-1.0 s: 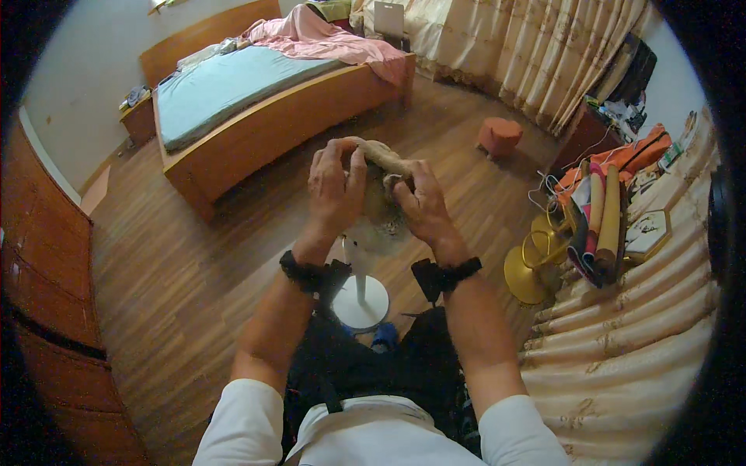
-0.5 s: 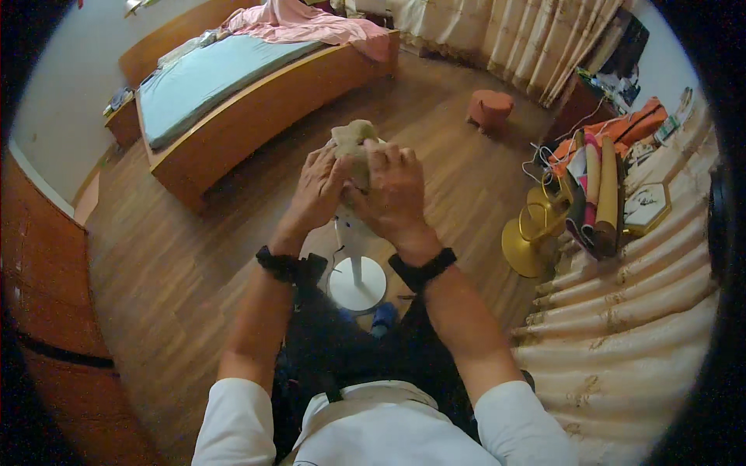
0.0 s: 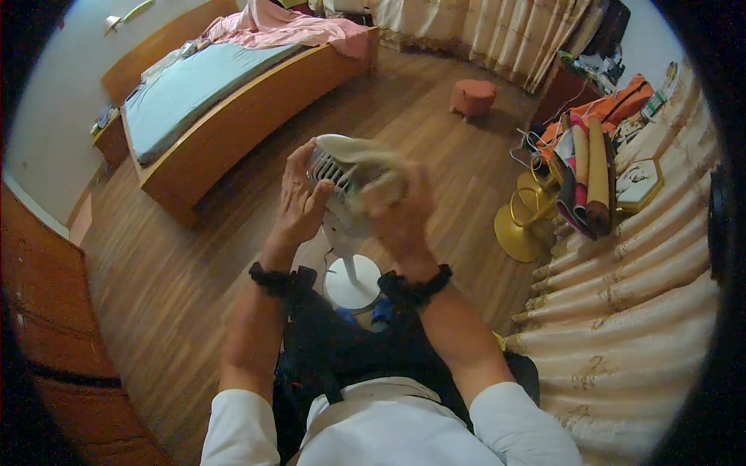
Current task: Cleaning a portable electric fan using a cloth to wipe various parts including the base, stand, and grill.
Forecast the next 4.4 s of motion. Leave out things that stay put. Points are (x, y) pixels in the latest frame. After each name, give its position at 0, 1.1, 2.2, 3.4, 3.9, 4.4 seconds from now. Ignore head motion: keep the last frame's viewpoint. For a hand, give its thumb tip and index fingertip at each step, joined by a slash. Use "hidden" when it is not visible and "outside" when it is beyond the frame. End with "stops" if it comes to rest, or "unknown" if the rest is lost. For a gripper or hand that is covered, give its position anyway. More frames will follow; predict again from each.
beige cleaning cloth: (378, 181) (407, 194) (359, 247) (363, 174) (388, 193) (411, 191)
left hand: (331, 178)/(317, 145) (345, 176)/(327, 148) stops
right hand: (368, 185)/(390, 166) (399, 203)/(411, 194) (370, 233)/(354, 228) (340, 222)/(354, 192) (381, 229)/(403, 214) (399, 208)/(416, 192)

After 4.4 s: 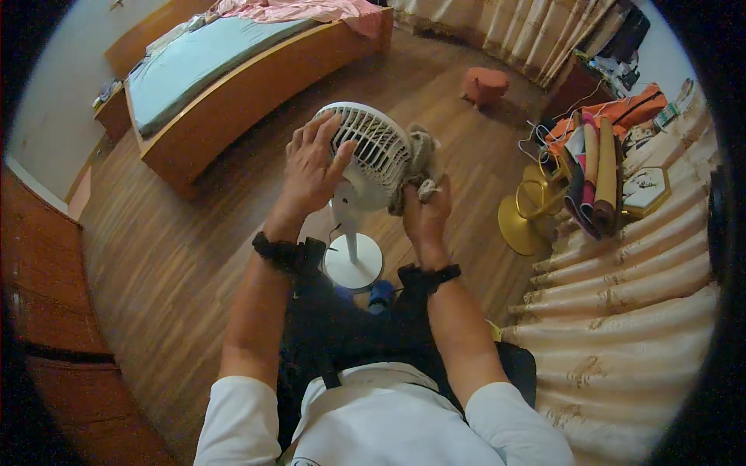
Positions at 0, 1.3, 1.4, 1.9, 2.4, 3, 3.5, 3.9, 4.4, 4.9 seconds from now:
beige cleaning cloth: (417, 169) (341, 257) (339, 257) (295, 222) (320, 202) (327, 224) (332, 227) (338, 229) (358, 226) (362, 241)
left hand: (348, 148)/(335, 118) (323, 186)/(310, 160) (321, 229)/(315, 209) (287, 213)/(287, 205) (317, 188)/(310, 182) (325, 209)/(325, 198) (313, 213)/(322, 211) (328, 210)/(327, 208) (355, 223)/(338, 220) (349, 231)/(356, 229)
right hand: (405, 186)/(423, 170) (342, 269)/(341, 242) (338, 274)/(337, 241) (346, 145)/(363, 111) (352, 132)/(373, 100) (349, 127)/(366, 97) (348, 126)/(365, 96) stops

